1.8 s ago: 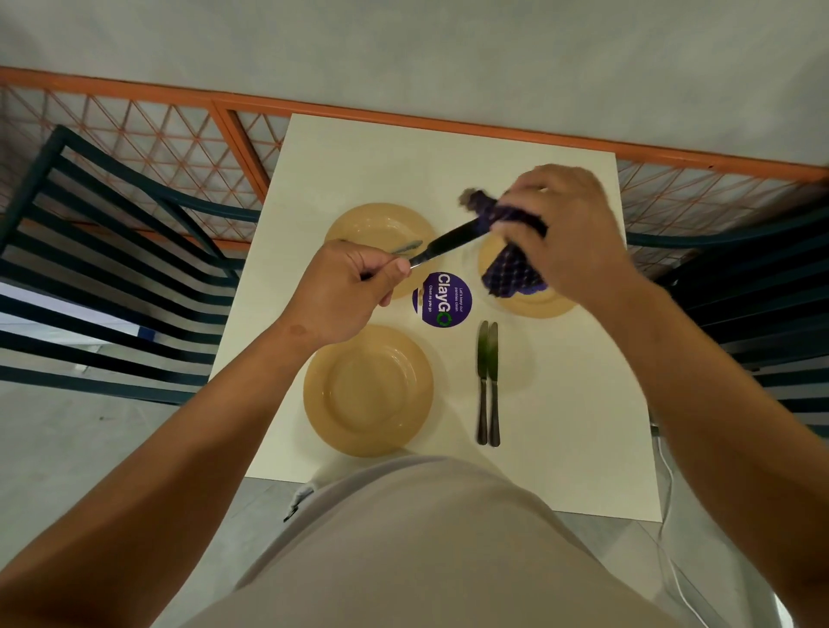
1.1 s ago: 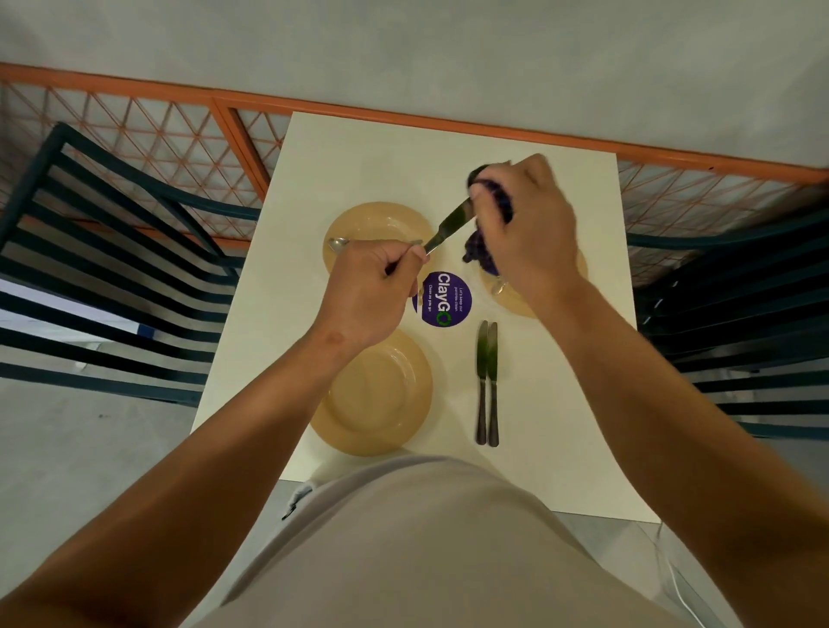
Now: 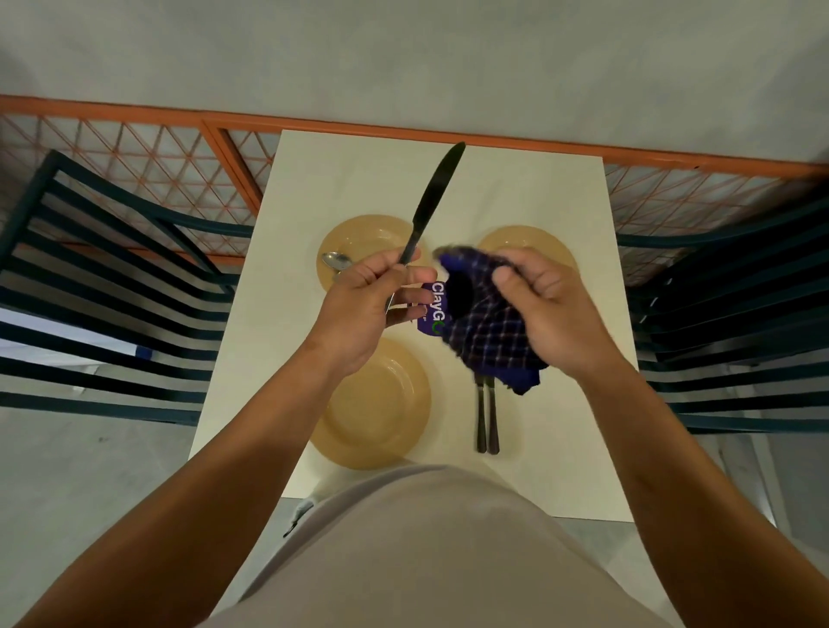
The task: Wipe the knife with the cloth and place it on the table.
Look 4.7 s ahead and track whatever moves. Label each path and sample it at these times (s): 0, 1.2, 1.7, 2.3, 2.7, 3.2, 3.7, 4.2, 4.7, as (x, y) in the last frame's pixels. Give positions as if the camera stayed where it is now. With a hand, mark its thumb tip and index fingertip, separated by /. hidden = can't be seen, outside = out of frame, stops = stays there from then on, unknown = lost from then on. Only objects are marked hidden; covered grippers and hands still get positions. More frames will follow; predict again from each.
blue plaid cloth: (487, 321) (479, 255) (493, 194) (471, 230) (452, 319) (458, 383) (485, 280) (533, 253) (526, 442)
silver table knife: (420, 225) (473, 271) (488, 221) (507, 155) (469, 218) (473, 236) (485, 261) (466, 298) (470, 349)
left hand: (402, 271)/(420, 259) (417, 267)/(450, 334) (428, 223)/(463, 298) (431, 209)/(481, 233) (485, 173)/(501, 181) (477, 255)/(496, 283) (451, 300)/(462, 335) (450, 310)/(467, 330) (473, 352)/(478, 355)
right hand: (499, 269)/(478, 261) (506, 213)/(491, 212) (524, 145)/(500, 148) (489, 162)/(470, 171) (461, 242)/(443, 258) (463, 326)/(446, 325) (517, 233)/(487, 238) (548, 214)/(534, 216) (475, 372)/(484, 402)

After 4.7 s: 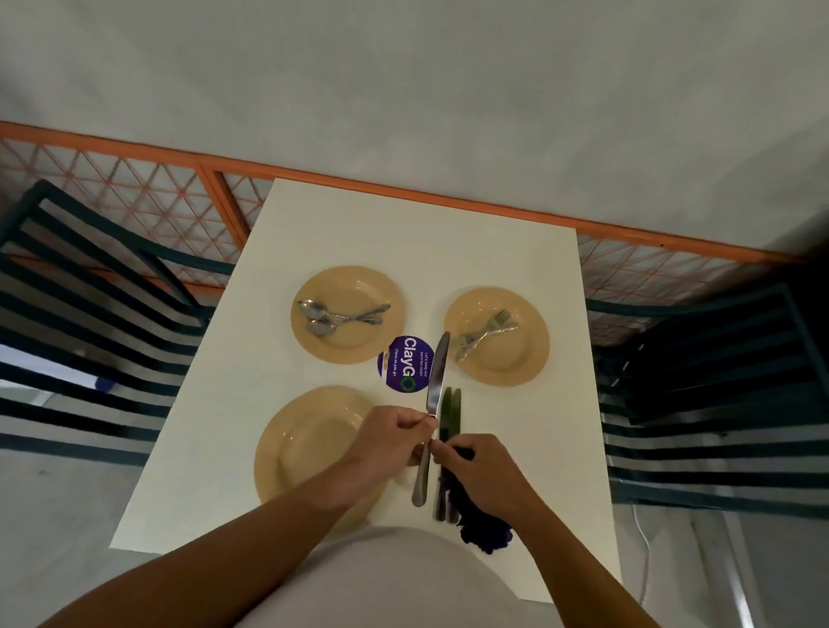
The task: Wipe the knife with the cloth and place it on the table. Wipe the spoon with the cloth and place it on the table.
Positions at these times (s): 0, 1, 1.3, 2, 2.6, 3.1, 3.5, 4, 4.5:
blue plaid cloth: (479, 521) (506, 522) (504, 524) (455, 390) (420, 319) (397, 339) (399, 370) (439, 393) (370, 355)
silver table knife: (431, 414) (469, 451) (466, 457) stops
silver spoon: (347, 320) (347, 320) (347, 320) (347, 320) (347, 318) (352, 312) (371, 302) (382, 307) (393, 316)
left hand: (433, 419)/(438, 422) (450, 463)/(445, 471) (449, 462)/(442, 473) (377, 350)/(378, 361) (340, 326)/(343, 330) (346, 325)/(351, 328) (375, 315)/(385, 309) (373, 345)/(389, 315) (330, 294)/(410, 322)
right hand: (434, 441)/(441, 473) (473, 467)/(474, 484) (471, 470)/(480, 492) (442, 352)/(435, 344) (372, 307)/(371, 315) (373, 312)/(378, 324) (377, 321)/(372, 334) (436, 362)/(433, 331) (359, 388)/(351, 348)

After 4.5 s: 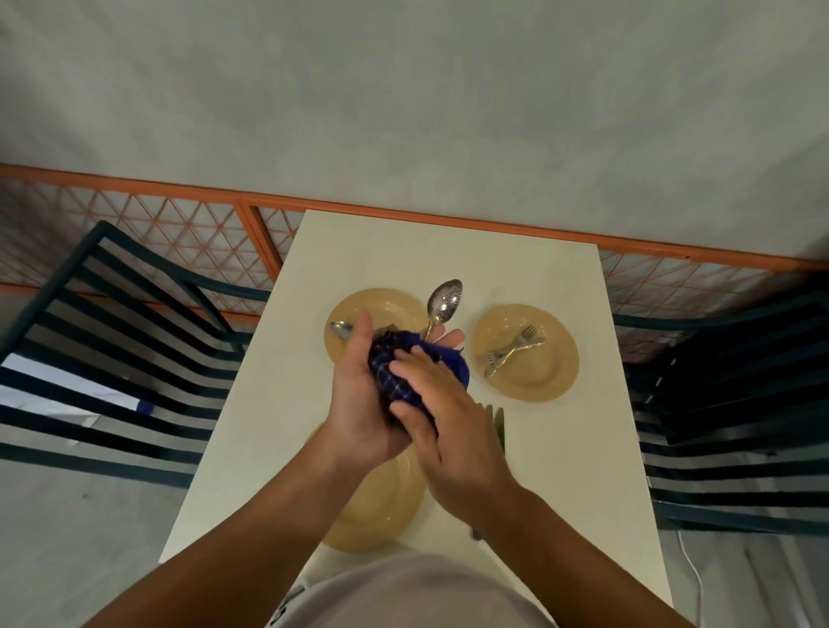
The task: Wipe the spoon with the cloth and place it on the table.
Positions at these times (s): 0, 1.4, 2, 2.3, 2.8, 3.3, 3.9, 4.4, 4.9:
blue plaid cloth: (412, 365) (461, 352) (466, 359) (453, 366) (464, 350) (453, 360) (452, 382) (419, 457) (462, 448)
silver spoon: (430, 329) (434, 355) (444, 370) (432, 385) (437, 377) (439, 371) (458, 377) (418, 359) (413, 376)
left hand: (373, 310)/(446, 335) (411, 370)/(432, 386) (433, 382)/(459, 396) (429, 351)/(447, 414) (429, 382)/(454, 401) (432, 368)/(440, 420) (423, 350)/(434, 419) (403, 313)/(416, 321) (414, 375)/(417, 417)
right hand: (402, 396)/(393, 360) (455, 334)/(461, 308) (499, 320)/(476, 319) (483, 328)/(443, 330) (469, 320)/(460, 340) (462, 334)/(446, 332) (460, 345)/(442, 359) (418, 425)/(416, 443) (472, 402)/(450, 420)

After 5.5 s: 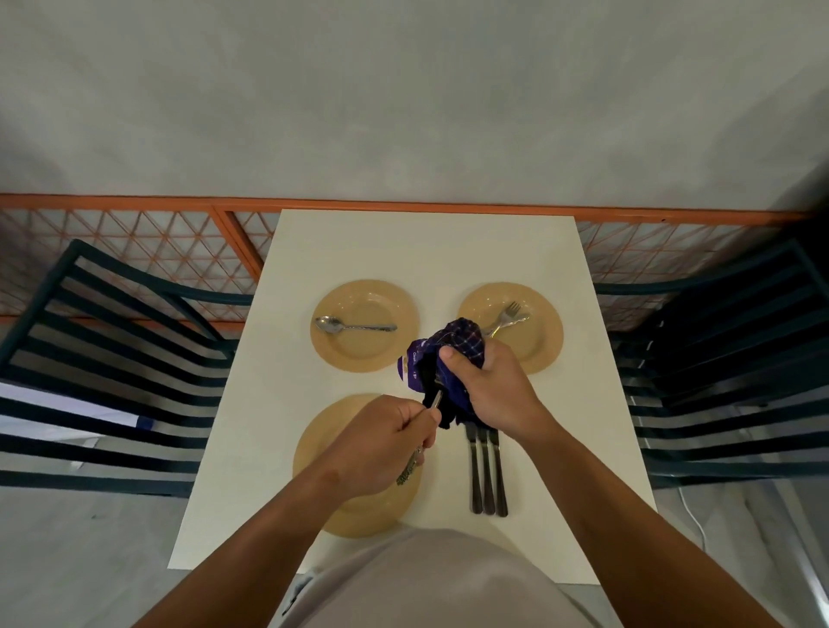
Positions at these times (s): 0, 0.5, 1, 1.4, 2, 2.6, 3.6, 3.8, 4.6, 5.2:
blue plaid cloth: (451, 368) (519, 444) (552, 498) (573, 488) (560, 481) (545, 377) (546, 345) (536, 357) (389, 382) (471, 406)
silver spoon: (435, 401) (449, 423) (510, 437) (537, 439) (532, 444) stops
silver spoon: (355, 326) (355, 326) (355, 326) (355, 326) (355, 326) (355, 326) (378, 328) (415, 330) (416, 316) (383, 371)
left hand: (435, 408)/(425, 449) (449, 426)/(453, 458) (514, 453)/(512, 475) (534, 460)/(525, 459) (488, 419)/(490, 429) (388, 318)/(395, 337) (396, 333)/(397, 334) (417, 343)/(419, 326) (353, 334)/(433, 335) (358, 396)/(383, 377)
right hand: (446, 346)/(443, 359) (513, 391)/(511, 422) (516, 441)/(509, 451) (541, 438)/(556, 457) (531, 438)/(547, 451) (529, 349)/(526, 342) (566, 306)/(540, 313) (545, 321)/(531, 316) (393, 414)/(376, 359) (460, 395)/(471, 368)

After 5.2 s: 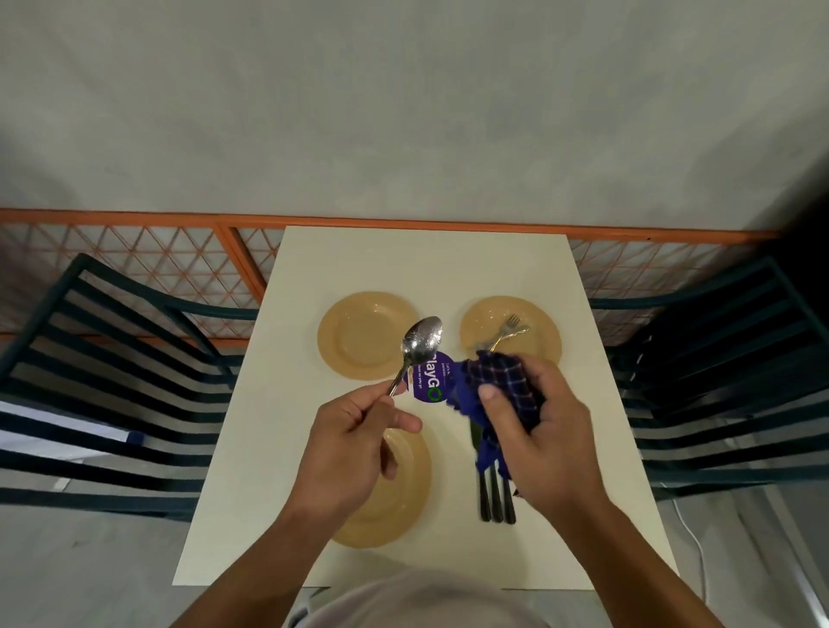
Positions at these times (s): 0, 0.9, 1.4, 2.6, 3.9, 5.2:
blue plaid cloth: (495, 399) (464, 327) (446, 362) (444, 430) (499, 392) (583, 509)
silver spoon: (403, 373) (414, 374) (429, 395) (445, 431) (438, 400) (507, 446)
left hand: (383, 395)/(407, 376) (394, 389)/(421, 376) (421, 398)/(444, 380) (422, 367)/(434, 366) (446, 389)/(460, 407) (518, 440)/(526, 437)
right hand: (483, 390)/(494, 363) (464, 323)/(467, 297) (452, 342)/(435, 346) (436, 383)/(416, 396) (517, 366)/(491, 363) (531, 449)/(533, 467)

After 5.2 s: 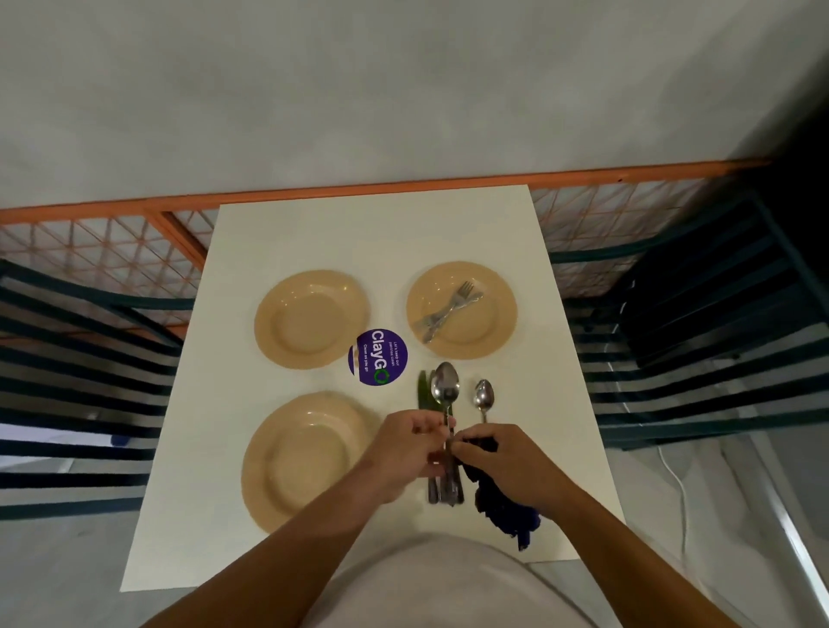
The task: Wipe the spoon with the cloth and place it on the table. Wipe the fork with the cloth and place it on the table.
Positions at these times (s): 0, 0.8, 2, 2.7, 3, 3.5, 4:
blue plaid cloth: (503, 505) (543, 482) (516, 368) (500, 347) (494, 347) (448, 311) (323, 429)
silver spoon: (484, 412) (501, 421) (502, 441) stops
silver spoon: (447, 430) (488, 422) (491, 435) stops
silver fork: (448, 311) (448, 311) (448, 311) (445, 293) (442, 293) (400, 327) (332, 339)
left hand: (446, 430)/(456, 425) (487, 431)/(492, 441) (451, 331)/(449, 329) (439, 310)/(445, 314) (444, 305)/(452, 299) (402, 351)/(420, 316) (323, 348)/(355, 323)
right hand: (453, 441)/(452, 464) (509, 438)/(512, 453) (505, 346)/(504, 332) (509, 319)/(492, 325) (495, 322)/(488, 319) (454, 307)/(437, 265) (330, 445)/(303, 415)

